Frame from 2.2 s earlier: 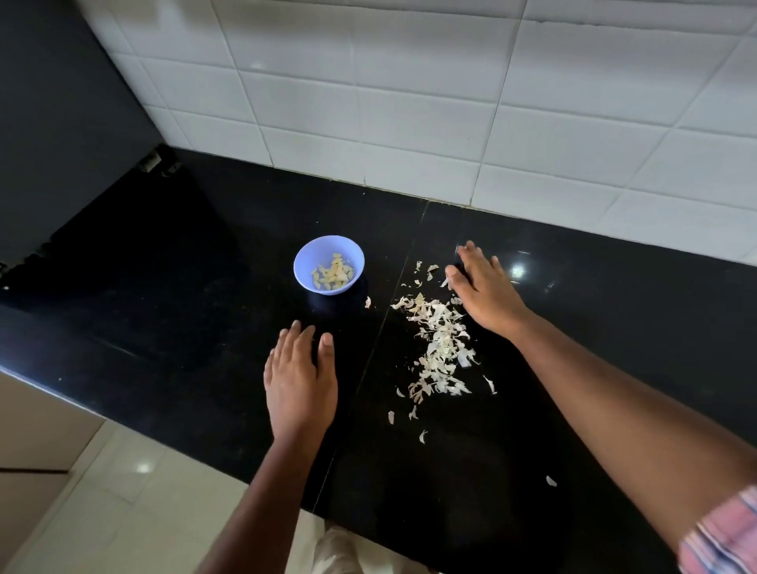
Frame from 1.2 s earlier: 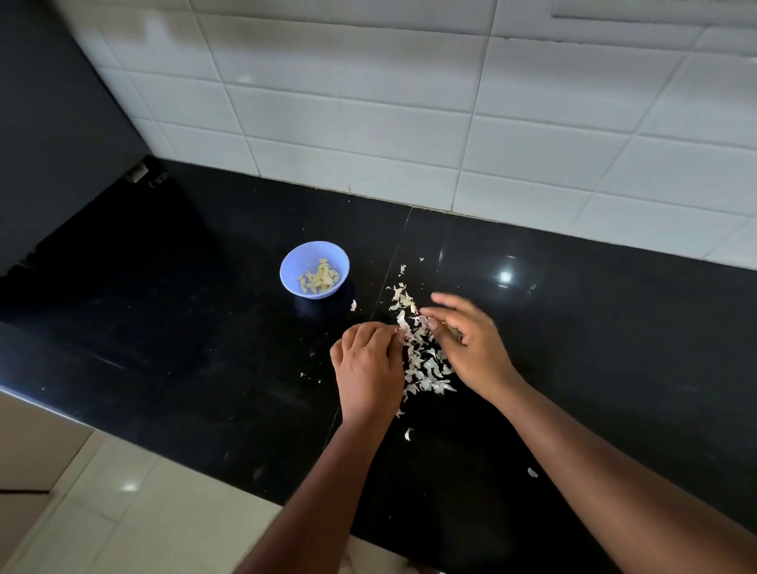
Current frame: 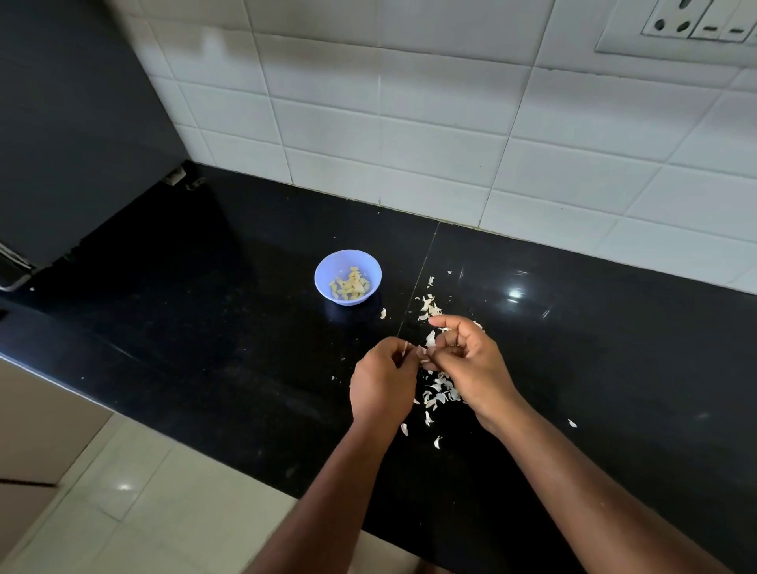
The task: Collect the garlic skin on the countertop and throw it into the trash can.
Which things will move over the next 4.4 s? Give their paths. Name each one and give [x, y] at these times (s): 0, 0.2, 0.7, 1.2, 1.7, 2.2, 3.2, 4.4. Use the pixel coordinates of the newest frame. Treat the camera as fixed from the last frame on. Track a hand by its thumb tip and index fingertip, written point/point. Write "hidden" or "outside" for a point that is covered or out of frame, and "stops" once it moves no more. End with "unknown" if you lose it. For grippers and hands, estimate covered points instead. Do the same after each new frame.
small garlic clove: [420, 352] [419, 346] [404, 333] [374, 336] [374, 326] [371, 323] [365, 315] [422, 331]
left hand: [418, 345]/[416, 357] [413, 340]/[418, 354] [398, 328]/[403, 349] [364, 325]/[374, 344] [365, 318]/[374, 338] [348, 322]/[345, 345] [365, 312]/[368, 325] [418, 322]/[419, 320]
right hand: [432, 351]/[431, 322] [432, 347]/[429, 323] [419, 344]/[413, 315] [404, 322]/[408, 348] [381, 330]/[372, 318] [383, 332]/[382, 337] [371, 320]/[365, 313] [428, 328]/[417, 322]

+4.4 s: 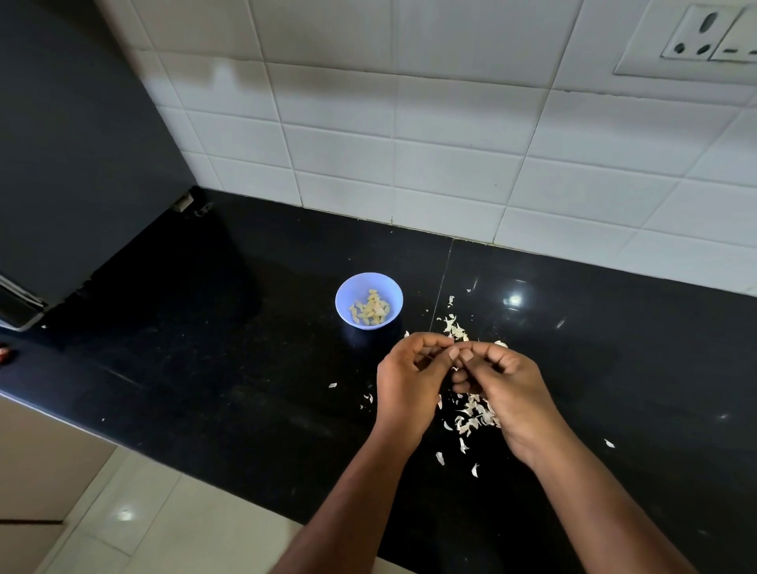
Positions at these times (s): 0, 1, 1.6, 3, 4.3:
small garlic clove: [457, 359] [441, 366] [449, 363] [455, 362] hidden
left hand: [451, 350]/[453, 347] [434, 361]/[438, 362] [445, 361]/[452, 360] [447, 345]/[460, 375] [370, 349]/[378, 378]
right hand: [462, 356]/[451, 350] [458, 364]/[450, 362] [453, 362]/[446, 364] [463, 359]/[450, 376] [390, 280]/[392, 296]

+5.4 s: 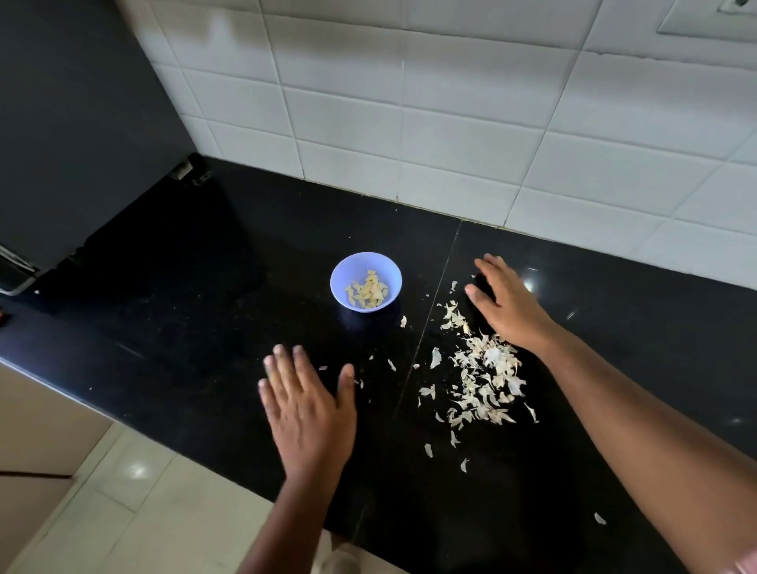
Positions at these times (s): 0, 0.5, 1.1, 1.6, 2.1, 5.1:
pile of white garlic skins: [483, 376] [496, 406] [478, 416] [479, 410] [489, 414] hidden
left hand: [350, 367]/[304, 353] [476, 423]/[445, 373] [477, 372]/[465, 350] [369, 367]/[352, 349] [496, 408]/[468, 360] unknown
right hand: [465, 292]/[473, 268] [520, 369]/[490, 347] [487, 379]/[478, 348] [450, 345]/[436, 321] [490, 495]/[491, 367] unknown

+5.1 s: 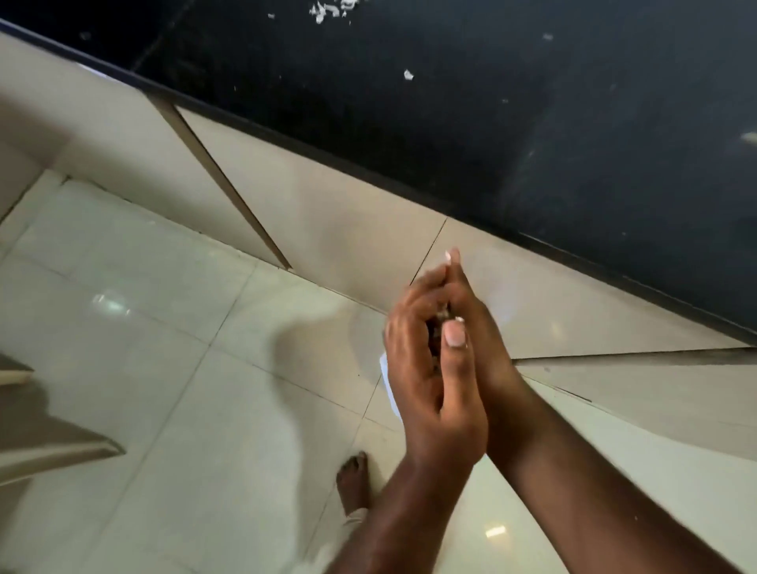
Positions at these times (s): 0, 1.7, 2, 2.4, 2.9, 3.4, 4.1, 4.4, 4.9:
pile of white garlic skins: hidden [424, 379] [417, 381] [417, 381] [417, 381] [417, 381] [417, 381] outside outside

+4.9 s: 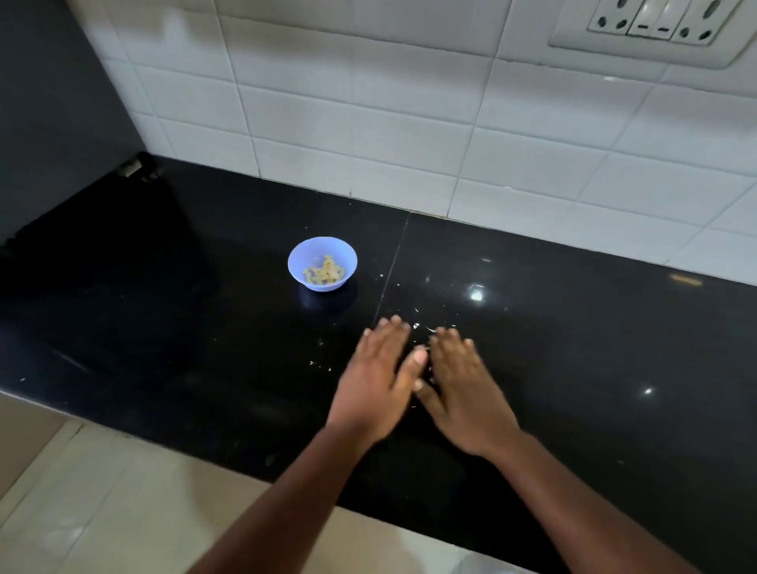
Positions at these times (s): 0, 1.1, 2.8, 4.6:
pile of white garlic skins: [423, 349] [434, 374] hidden [373, 544]
left hand: [417, 345]/[402, 320] [354, 321]/[351, 325] [451, 427]/[443, 396] [340, 563]/[341, 511]
right hand: [420, 379]/[436, 335] [465, 341]/[457, 318] [414, 339]/[410, 312] outside/[389, 554]

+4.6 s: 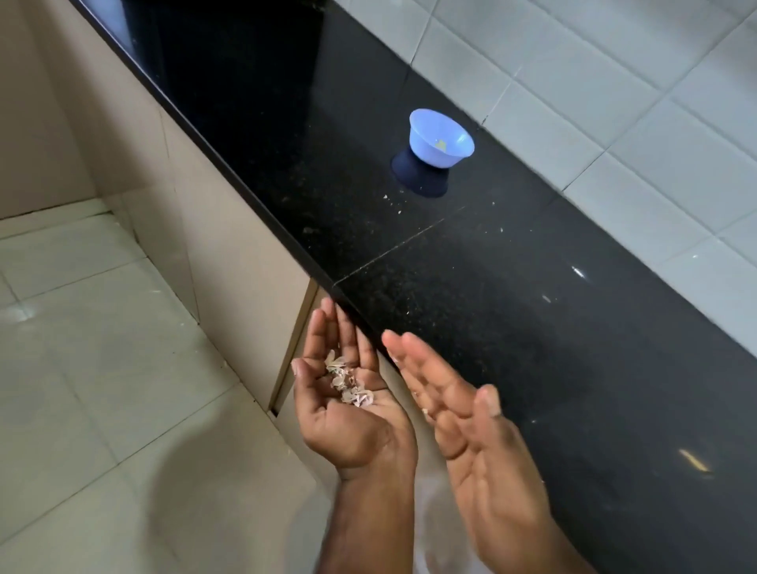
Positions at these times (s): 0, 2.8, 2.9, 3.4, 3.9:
left hand: [311, 368]/[340, 325] outside/[569, 545] [538, 500]/[562, 461] [407, 152]/[417, 130] [422, 89]/[404, 111]
right hand: [471, 391]/[398, 346] outside/[632, 567] [597, 492]/[581, 474] [494, 243]/[479, 243] [471, 130]/[466, 137]

